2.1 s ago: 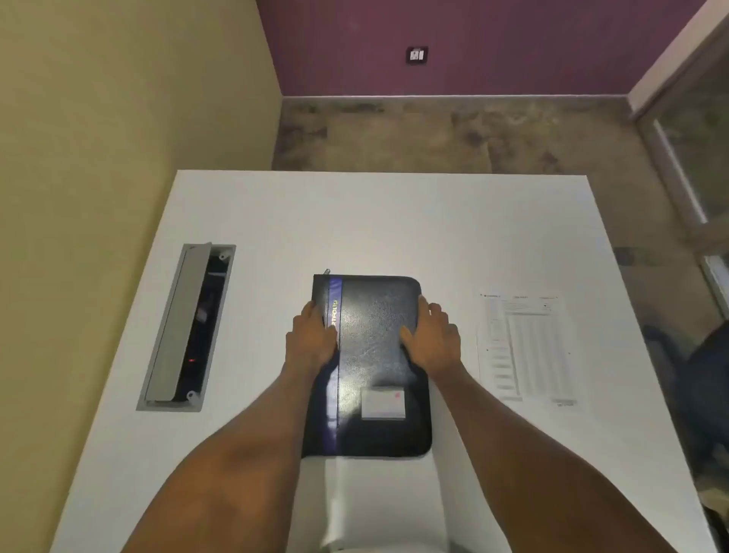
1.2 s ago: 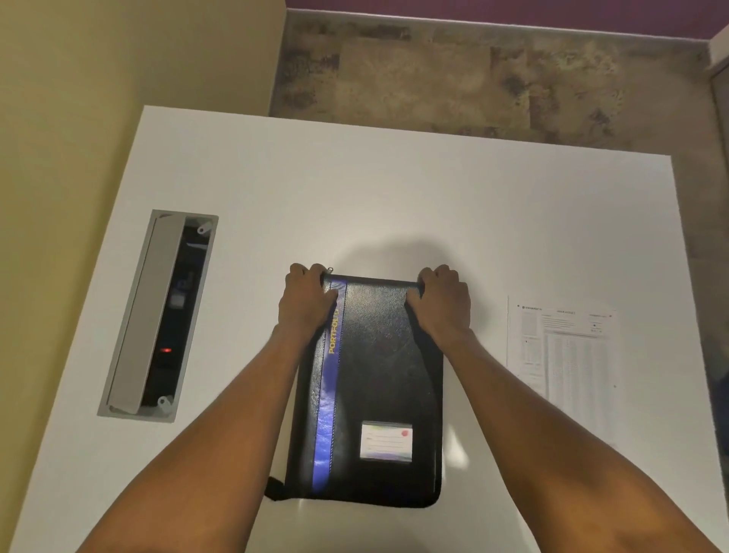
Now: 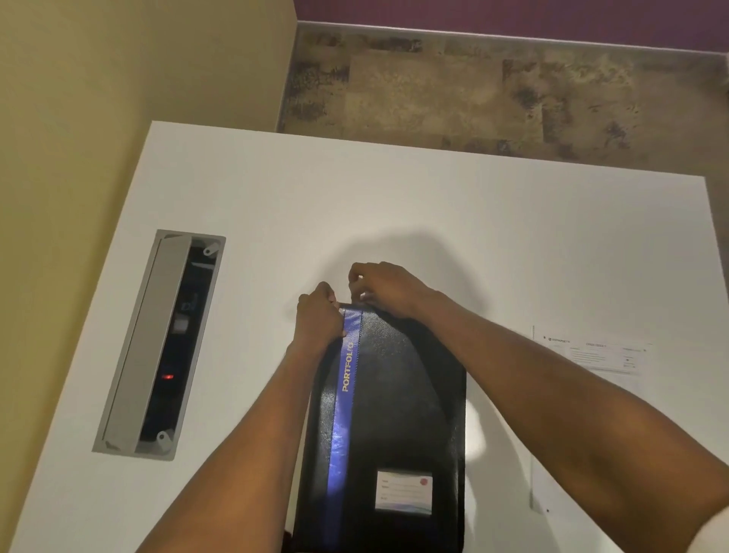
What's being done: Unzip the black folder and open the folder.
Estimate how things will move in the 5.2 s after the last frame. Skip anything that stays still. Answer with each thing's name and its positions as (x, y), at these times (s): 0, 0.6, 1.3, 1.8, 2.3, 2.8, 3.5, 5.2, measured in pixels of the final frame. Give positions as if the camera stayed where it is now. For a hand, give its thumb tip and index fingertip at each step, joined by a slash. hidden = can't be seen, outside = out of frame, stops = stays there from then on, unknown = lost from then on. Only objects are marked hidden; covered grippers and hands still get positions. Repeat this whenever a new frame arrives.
left hand: (331, 309)/(333, 306) (319, 318)/(325, 312) (447, 321)/(441, 318) (457, 316)/(446, 311) (457, 314)/(442, 312) (459, 350)/(451, 321) outside/(427, 492) outside/(409, 525)
right hand: (361, 299)/(361, 305) (454, 308)/(448, 315) (471, 339)/(464, 343) (474, 363)/(466, 360) (468, 436)/(466, 422) (476, 491)/(467, 489) (479, 502)/(469, 504) outside

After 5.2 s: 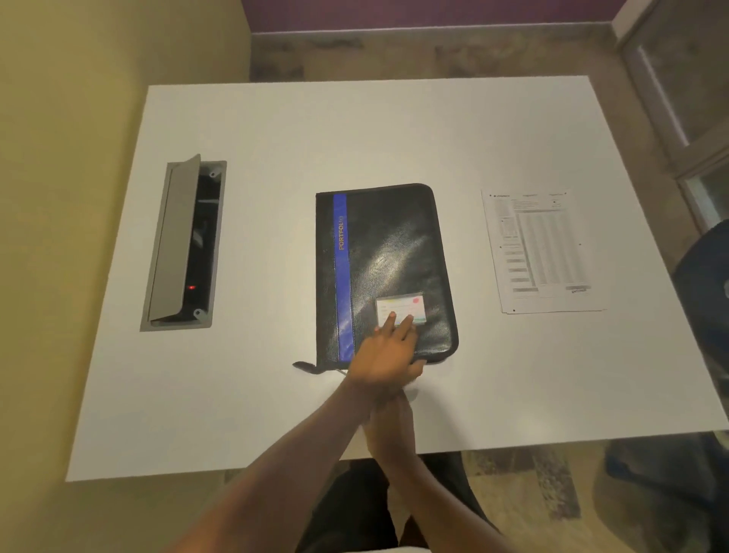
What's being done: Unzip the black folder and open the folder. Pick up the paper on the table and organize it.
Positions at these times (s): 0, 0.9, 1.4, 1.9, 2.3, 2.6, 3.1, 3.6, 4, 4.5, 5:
black zippered portfolio folder: (384, 275) (334, 278) (314, 291) (310, 293) (307, 287) stops
stack of printed paper sheets: (542, 251) (542, 251) (542, 251) (542, 251) (542, 251) (542, 251) (542, 251) (530, 249) (530, 252) (533, 251) (546, 236)
left hand: (421, 359)/(410, 327) (245, 369)/(243, 352) (210, 379)/(221, 384) (202, 383)/(203, 387) (335, 338)/(330, 321) (467, 266)/(446, 244) (529, 242)/(496, 233) (533, 244)/(504, 238) (523, 232)/(495, 244) (505, 243)/(516, 241) (512, 216)/(507, 212)
right hand: (366, 398)/(367, 389) (411, 360)/(407, 320) (406, 363)/(406, 321) (414, 352)/(405, 319) (445, 312)/(445, 290) (521, 262)/(534, 238) (580, 243)/(601, 227) (576, 242)/(592, 230) (580, 243)/(592, 230) (583, 245)/(591, 236) (606, 208)/(587, 202)

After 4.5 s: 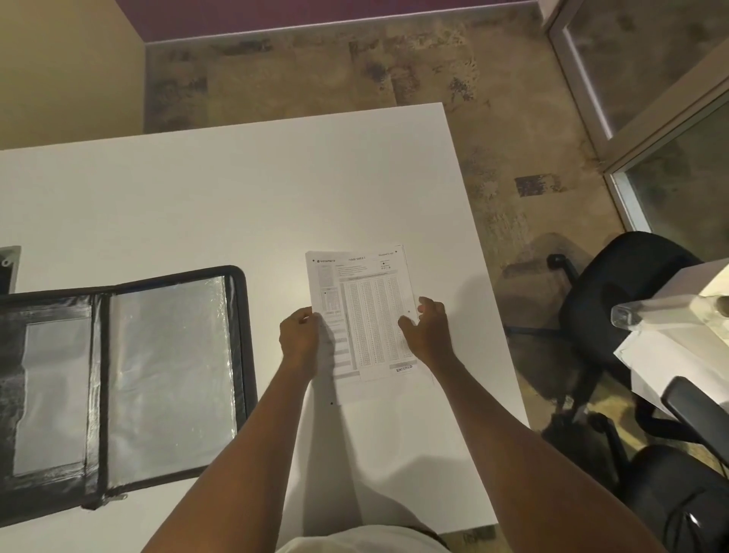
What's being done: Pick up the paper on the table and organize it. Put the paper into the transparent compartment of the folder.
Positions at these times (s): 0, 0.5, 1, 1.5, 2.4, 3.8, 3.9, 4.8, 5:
stack of printed paper sheets: (364, 322) (353, 319) (346, 292) (358, 293) (347, 295) (180, 334) (186, 330) (212, 300) (208, 278)
left hand: (317, 324)/(325, 325) (297, 311)/(299, 301) (312, 285)/(312, 265) (329, 295)/(323, 274) (321, 306)/(320, 292) (93, 333)/(102, 322) (84, 319)/(100, 315) (108, 306)/(111, 303) (112, 300)/(113, 304)
right hand: (403, 320)/(420, 303) (387, 301)/(384, 284) (378, 290)/(379, 279) (376, 299)/(383, 281) (370, 306)/(378, 286) (191, 324)/(199, 311) (198, 321)/(203, 311) (222, 299)/(231, 295) (217, 278)/(226, 270)

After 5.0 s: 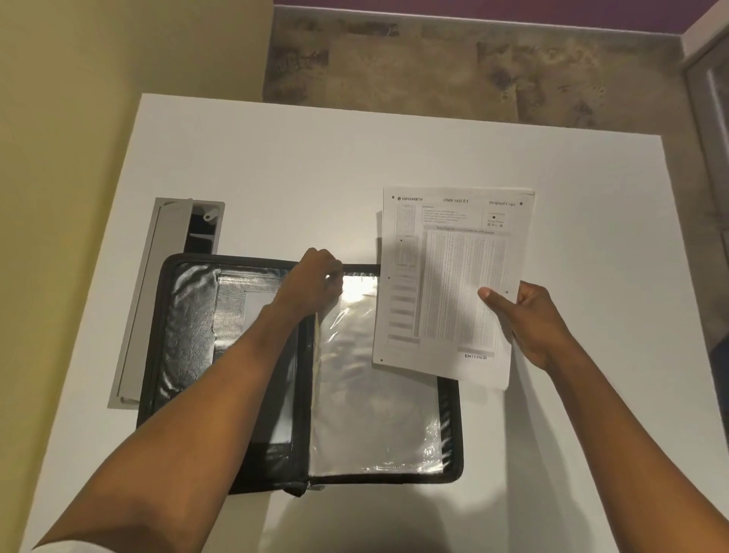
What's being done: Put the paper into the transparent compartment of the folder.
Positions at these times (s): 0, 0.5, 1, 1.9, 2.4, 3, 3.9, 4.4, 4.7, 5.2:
stack of printed paper sheets: (451, 285) (437, 198) (371, 153) (353, 171) (346, 211) (351, 217) (352, 231) (358, 236) (360, 239) (368, 242)
left hand: (333, 285)/(333, 288) (340, 288)/(341, 281) (342, 285)/(343, 282) (334, 284)/(337, 282) (350, 290)/(350, 278) (410, 286)/(407, 286) (428, 294)/(421, 290) (427, 291)/(423, 294) (430, 280)/(431, 287) (428, 272)/(431, 283)
right hand: (482, 290)/(481, 282) (469, 209)/(469, 203) (413, 161)/(410, 148) (388, 171)/(386, 161) (379, 213)/(376, 207) (377, 210)/(376, 207) (377, 218)/(377, 216) (384, 224)/(384, 223) (381, 221)/(387, 223) (389, 230)/(393, 233)

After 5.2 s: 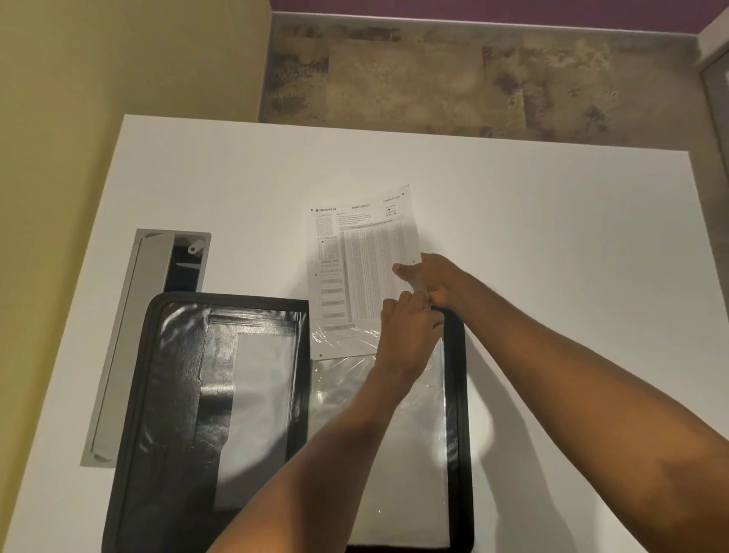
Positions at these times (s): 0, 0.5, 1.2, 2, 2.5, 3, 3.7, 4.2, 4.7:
stack of printed paper sheets: (367, 277) (373, 282) (373, 319) (373, 357) (374, 387) (374, 423) (377, 429) (378, 436) (378, 436)
left hand: (434, 314)/(437, 324) (435, 310)/(439, 317) (441, 308)/(440, 312) (437, 313)/(438, 317) (437, 316)/(439, 321) (440, 320)/(443, 318) (340, 331)/(334, 325) (339, 318)/(330, 323) (344, 327)/(334, 324)
right hand: (390, 264)/(395, 267) (419, 270)/(432, 276) (427, 284)/(430, 280) (427, 279)/(428, 279) (437, 300)/(427, 300) (444, 334)/(443, 332) (430, 335)/(439, 337) (427, 326)/(436, 329) (430, 338)/(433, 327)

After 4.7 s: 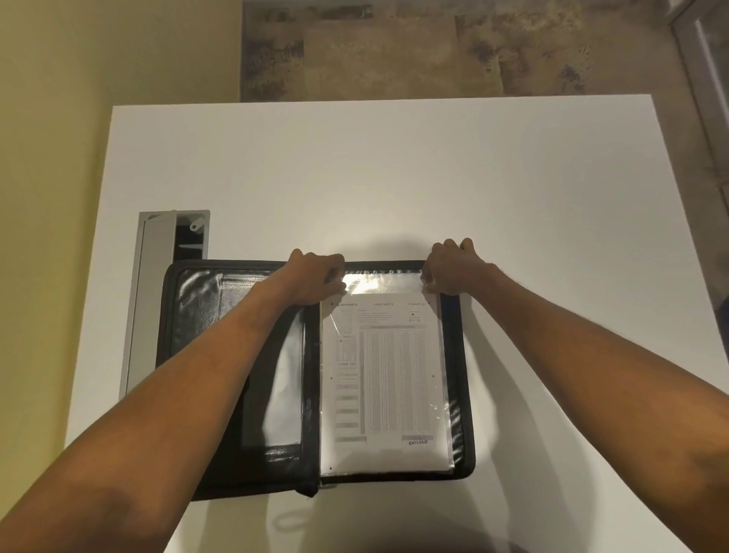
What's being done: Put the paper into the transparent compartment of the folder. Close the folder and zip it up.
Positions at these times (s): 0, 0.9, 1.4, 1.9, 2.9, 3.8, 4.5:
black zippered portfolio folder: (312, 373) (312, 380) (312, 381) (322, 391) (430, 462) (415, 379) (421, 375)
left hand: (342, 282)/(332, 281) (261, 280)/(250, 252) (191, 295)/(165, 283) (171, 304)/(166, 303) (374, 303)/(377, 301) (442, 431)/(439, 382) (352, 519)/(353, 515)
right hand: (422, 286)/(424, 277) (402, 361)/(405, 327) (428, 445)/(439, 407) (447, 451)/(456, 412) (411, 479)/(425, 418) (506, 467)/(500, 420) (384, 516)/(382, 499)

